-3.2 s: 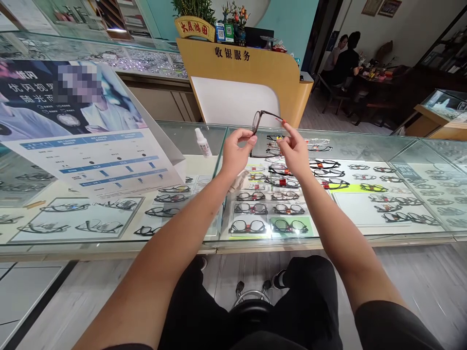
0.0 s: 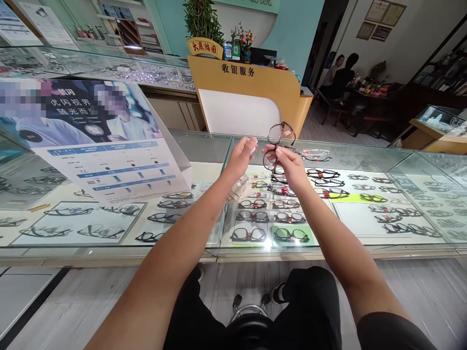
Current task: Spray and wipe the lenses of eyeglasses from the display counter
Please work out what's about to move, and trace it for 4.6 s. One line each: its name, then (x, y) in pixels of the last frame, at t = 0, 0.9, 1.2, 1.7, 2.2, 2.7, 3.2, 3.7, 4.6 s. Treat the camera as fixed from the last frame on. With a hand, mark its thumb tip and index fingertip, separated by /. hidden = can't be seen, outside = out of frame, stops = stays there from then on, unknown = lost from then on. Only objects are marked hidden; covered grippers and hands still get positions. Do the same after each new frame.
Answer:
dark-framed eyeglasses with red accents: (277, 146) (282, 143) (280, 144) (280, 144) (281, 144) (281, 145) (279, 145) (265, 156) (265, 155)
small white spray bottle: (252, 148) (220, 148) (212, 147) stops
cream cleaning cloth: (240, 188) (240, 188) (240, 188) (240, 188) (232, 191) (239, 180) (247, 161) (245, 151) (248, 152)
right hand: (275, 149)/(264, 150) (282, 145)/(271, 144) (281, 146)/(269, 145) (281, 146)/(269, 145) (281, 145)/(269, 146) (282, 144)/(270, 146) (280, 146)/(269, 148) (265, 158)/(257, 166) (264, 159)/(258, 166)

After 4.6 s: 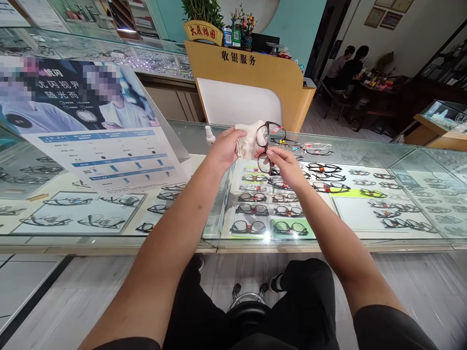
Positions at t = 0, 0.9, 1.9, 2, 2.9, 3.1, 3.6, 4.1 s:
cream cleaning cloth: (250, 140) (262, 137) (268, 142) (268, 142) (266, 145) (265, 144) (269, 143) (269, 140)
left hand: (249, 134)/(247, 131) (259, 144)/(260, 134) (270, 135)/(262, 143) (269, 136)/(261, 147) (272, 136)/(261, 145) (263, 124)/(260, 142) (272, 140)/(262, 142) (270, 143)/(264, 138)

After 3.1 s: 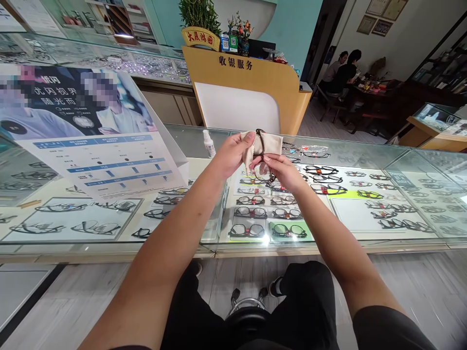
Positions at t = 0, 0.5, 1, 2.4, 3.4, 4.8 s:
dark-framed eyeglasses with red accents: (263, 155) (265, 155) (267, 151) (274, 139) (254, 163) (271, 148)
cream cleaning cloth: (263, 148) (265, 148) (265, 145) (246, 146) (237, 180) (261, 170)
left hand: (261, 129)/(258, 146) (269, 144)/(260, 145) (267, 147)/(262, 142) (240, 116)/(242, 132) (248, 171)/(237, 169) (271, 156)/(268, 157)
right hand: (261, 158)/(255, 167) (263, 157)/(259, 165) (268, 152)/(263, 158) (271, 150)/(267, 152) (261, 167)/(251, 168) (272, 149)/(272, 156)

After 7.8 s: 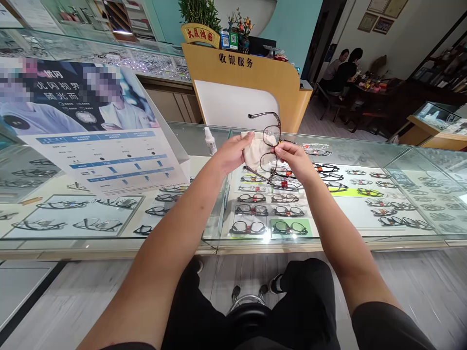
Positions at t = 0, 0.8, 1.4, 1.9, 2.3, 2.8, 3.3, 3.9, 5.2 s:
dark-framed eyeglasses with red accents: (272, 149) (286, 144) (275, 144) (274, 142) (275, 141) (278, 139) (280, 139) (282, 137) (275, 141)
cream cleaning cloth: (258, 155) (243, 145) (254, 165) (265, 166) (264, 166) (269, 166) (269, 164) (272, 162) (262, 161)
left hand: (258, 129)/(260, 140) (239, 122)/(239, 131) (263, 141)/(262, 154) (276, 149)/(273, 158) (277, 149)/(271, 155) (284, 156)/(277, 151) (280, 146)/(276, 152) (282, 149)/(279, 148) (280, 149)/(268, 155)
right hand: (275, 147)/(276, 154) (287, 138)/(287, 135) (276, 144)/(274, 144) (277, 142)/(279, 142) (277, 140)/(273, 144) (279, 140)/(274, 142) (282, 138)/(276, 141) (283, 137)/(276, 140) (281, 145)/(270, 141)

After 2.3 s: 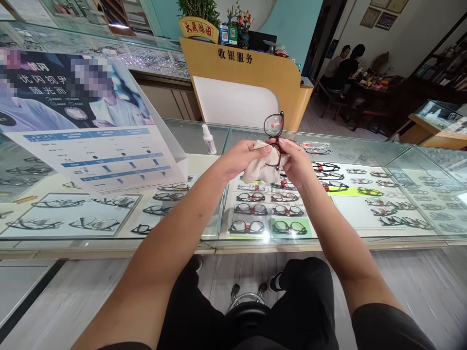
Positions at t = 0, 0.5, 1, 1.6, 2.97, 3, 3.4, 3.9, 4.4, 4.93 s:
dark-framed eyeglasses with red accents: (275, 140) (278, 138) (280, 137) (282, 136) (275, 140) (275, 140) (290, 136) (278, 145) (270, 156) (270, 156)
cream cleaning cloth: (263, 165) (268, 165) (269, 163) (272, 161) (262, 160) (262, 160) (259, 154) (254, 148) (258, 152) (255, 158)
left hand: (278, 148)/(271, 154) (285, 155)/(277, 150) (280, 145)/(276, 151) (282, 148)/(279, 147) (280, 148)/(268, 154) (280, 145)/(267, 154) (260, 127)/(261, 138) (254, 124)/(259, 131) (262, 131)/(268, 135) (260, 144)/(267, 129)
right hand: (277, 139)/(273, 143) (280, 139)/(274, 141) (283, 136)/(276, 139) (284, 136)/(276, 138) (281, 144)/(270, 140) (280, 145)/(269, 140) (297, 136)/(288, 130) (273, 145)/(281, 156) (266, 156)/(272, 163) (265, 156)/(273, 163)

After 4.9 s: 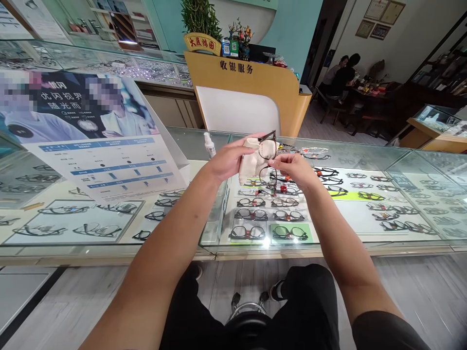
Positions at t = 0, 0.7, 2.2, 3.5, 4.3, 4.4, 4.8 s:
dark-framed eyeglasses with red accents: (269, 161) (267, 165) (270, 163) (265, 158) (289, 140) (292, 140) (295, 141)
cream cleaning cloth: (254, 163) (258, 162) (258, 165) (251, 154) (222, 173) (217, 177) (217, 177)
left hand: (258, 150)/(266, 136) (268, 162)/(268, 142) (272, 160)/(266, 155) (258, 132)/(255, 145) (246, 168)/(239, 163) (250, 159)/(245, 153) (277, 164)/(280, 154)
right hand: (264, 162)/(272, 168) (261, 167)/(267, 170) (269, 160)/(270, 167) (269, 154)/(267, 161) (290, 135)/(288, 145) (295, 135)/(293, 142) (300, 137)/(296, 141)

